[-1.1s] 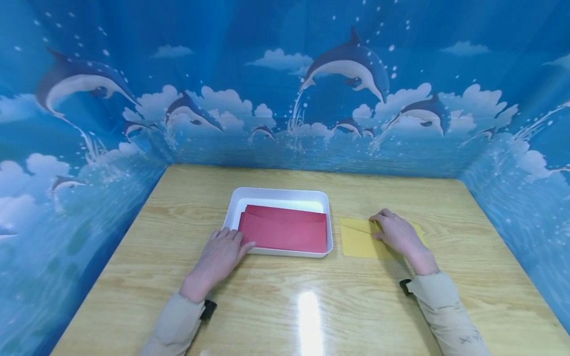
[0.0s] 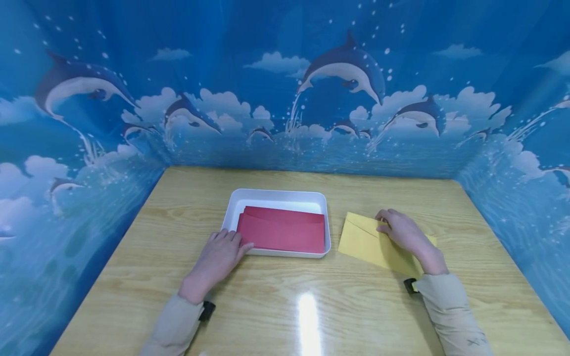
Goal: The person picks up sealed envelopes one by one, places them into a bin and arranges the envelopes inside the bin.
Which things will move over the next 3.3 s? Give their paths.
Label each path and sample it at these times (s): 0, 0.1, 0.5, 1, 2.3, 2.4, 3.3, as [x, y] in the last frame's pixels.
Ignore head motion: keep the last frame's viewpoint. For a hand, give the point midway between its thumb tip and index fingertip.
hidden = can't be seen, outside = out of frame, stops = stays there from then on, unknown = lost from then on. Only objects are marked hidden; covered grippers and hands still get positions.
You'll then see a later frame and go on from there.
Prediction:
yellow envelope: [386, 245] [386, 243] [389, 240] [398, 233] [299, 206] [291, 205] [282, 230]
right hand: [375, 225] [375, 221] [374, 216] [378, 207] [293, 184] [289, 184] [284, 216]

